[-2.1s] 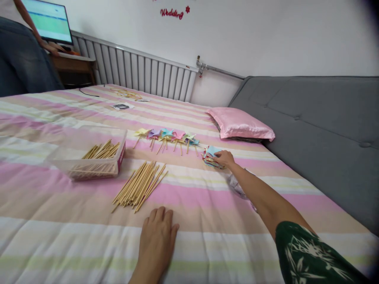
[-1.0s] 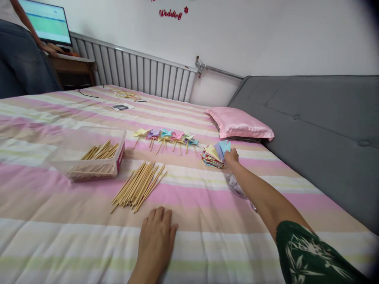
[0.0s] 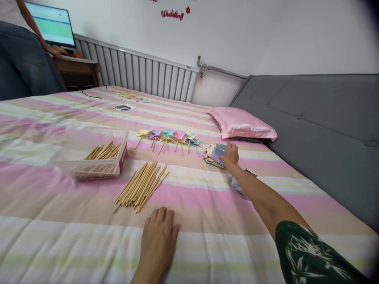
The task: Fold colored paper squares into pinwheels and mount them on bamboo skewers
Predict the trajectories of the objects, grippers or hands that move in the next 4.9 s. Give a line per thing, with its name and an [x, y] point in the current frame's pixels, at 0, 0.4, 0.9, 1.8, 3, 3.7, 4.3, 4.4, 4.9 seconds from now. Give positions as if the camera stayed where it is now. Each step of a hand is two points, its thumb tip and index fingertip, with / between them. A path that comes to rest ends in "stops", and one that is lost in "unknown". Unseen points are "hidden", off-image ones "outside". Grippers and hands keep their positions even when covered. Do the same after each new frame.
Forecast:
light blue paper square: [221, 148] [229, 140] [209, 240] [212, 226] [212, 236] [215, 244] [212, 238] [212, 238] [216, 239]
left hand: [174, 222]/[174, 218] [175, 223]/[174, 218] [179, 228]/[178, 219] [213, 236]/[205, 212] [205, 219]/[206, 224] [216, 236]/[210, 231] [212, 232]/[207, 226] [212, 230]/[208, 227] [209, 224]/[210, 228]
right hand: [220, 156]/[226, 143] [228, 148]/[232, 137] [228, 280]/[215, 260] [209, 243]/[210, 212] [229, 230]/[228, 211] [235, 239]/[234, 217] [233, 247]/[223, 238] [231, 246]/[221, 240] [233, 240]/[226, 238]

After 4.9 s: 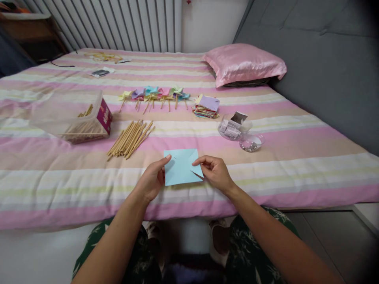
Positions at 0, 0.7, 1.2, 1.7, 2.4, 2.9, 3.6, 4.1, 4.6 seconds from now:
light blue paper square: [182, 166] [183, 167] [183, 169] [184, 168] [184, 172] [186, 174] [187, 169] [184, 187] [185, 190]
left hand: [173, 156]/[176, 160] [183, 170]/[183, 165] [184, 178]/[182, 169] [182, 168]/[182, 166] [183, 169]/[182, 166] [185, 172]/[185, 167] [165, 150]/[181, 161] [179, 168]/[183, 172] [186, 181]/[190, 178]
right hand: [200, 167]/[193, 166] [199, 165]/[194, 165] [199, 166]/[194, 166] [198, 165]/[193, 164] [199, 164]/[193, 163] [193, 171]/[194, 152] [196, 170]/[201, 171] [194, 184]/[205, 186] [196, 175]/[206, 178]

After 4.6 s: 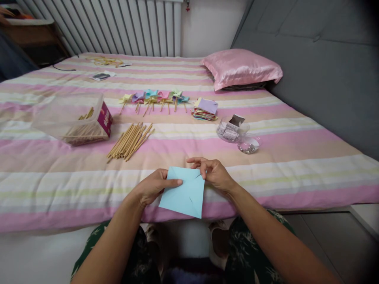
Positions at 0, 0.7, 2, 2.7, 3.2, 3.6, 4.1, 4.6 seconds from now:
light blue paper square: [184, 191] [178, 174] [183, 180] [184, 180] [184, 181] [183, 174] [188, 175] [191, 182]
left hand: [185, 183]/[189, 180] [176, 170]/[179, 167] [184, 174]/[184, 175] [184, 175]/[186, 176] [187, 179]/[186, 178] [185, 172]/[182, 170] [189, 174]/[187, 171] [190, 180]/[189, 181]
right hand: [195, 176]/[205, 180] [197, 172]/[195, 165] [189, 179]/[194, 180] [189, 179]/[195, 180] [189, 180]/[195, 181] [190, 172]/[199, 149] [192, 172]/[192, 172] [192, 179]/[190, 177]

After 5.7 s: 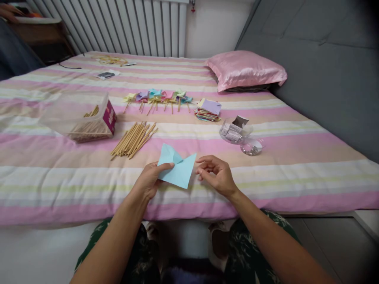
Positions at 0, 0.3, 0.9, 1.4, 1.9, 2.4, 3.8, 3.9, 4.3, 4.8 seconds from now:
light blue paper square: [177, 167] [180, 170] [184, 170] [186, 170] [187, 171] [188, 172] [193, 173] [193, 175] [193, 180] [192, 178]
left hand: [175, 164]/[174, 164] [179, 167]/[178, 167] [186, 170]/[184, 172] [187, 169]/[186, 172] [189, 170]/[186, 175] [194, 172]/[190, 176] [194, 173]/[194, 174] [194, 174]/[195, 174] [194, 178]/[193, 178] [194, 177]/[193, 176]
right hand: [199, 171]/[196, 161] [193, 179]/[188, 177] [192, 172]/[192, 174] [191, 171]/[196, 174] [192, 171]/[197, 175] [192, 170]/[198, 176] [194, 170]/[202, 174] [193, 172]/[201, 175] [192, 177]/[202, 180] [194, 171]/[197, 172]

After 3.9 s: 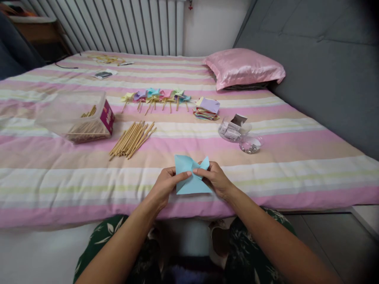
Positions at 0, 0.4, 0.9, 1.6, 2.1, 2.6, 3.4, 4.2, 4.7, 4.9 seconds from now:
light blue paper square: [192, 174] [192, 179] [191, 177] [178, 166] [179, 166] [184, 165] [186, 165] [190, 168] [191, 180] [190, 185]
left hand: [193, 173]/[194, 173] [193, 177]/[192, 177] [193, 176]/[192, 175] [179, 162]/[174, 162] [179, 163]/[177, 162] [184, 165]/[183, 166] [187, 167]/[185, 169] [192, 169]/[192, 169] [189, 176]/[188, 182] [192, 185]/[190, 186]
right hand: [192, 171]/[199, 174] [191, 176]/[201, 179] [192, 170]/[195, 171] [205, 161]/[207, 153] [185, 181]/[183, 176] [190, 171]/[192, 173] [190, 170]/[192, 173] [192, 169]/[198, 157] [193, 180]/[191, 166] [191, 185]/[188, 169]

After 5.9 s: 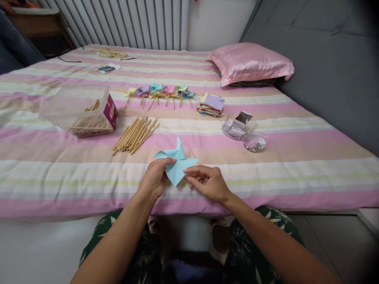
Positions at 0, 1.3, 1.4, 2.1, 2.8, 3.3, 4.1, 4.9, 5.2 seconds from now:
light blue paper square: [177, 163] [188, 164] [189, 164] [188, 166] [179, 161] stops
left hand: [176, 160]/[171, 161] [190, 165]/[187, 169] [190, 165]/[189, 166] [190, 165]/[187, 171] [180, 161]/[178, 165] stops
right hand: [189, 180]/[183, 173] [193, 169]/[195, 173] [193, 169]/[196, 173] [191, 171]/[193, 174] [226, 144]/[232, 137] [250, 146]/[248, 147] [247, 147]/[248, 146] [251, 141]/[248, 143] [248, 143]/[251, 142]

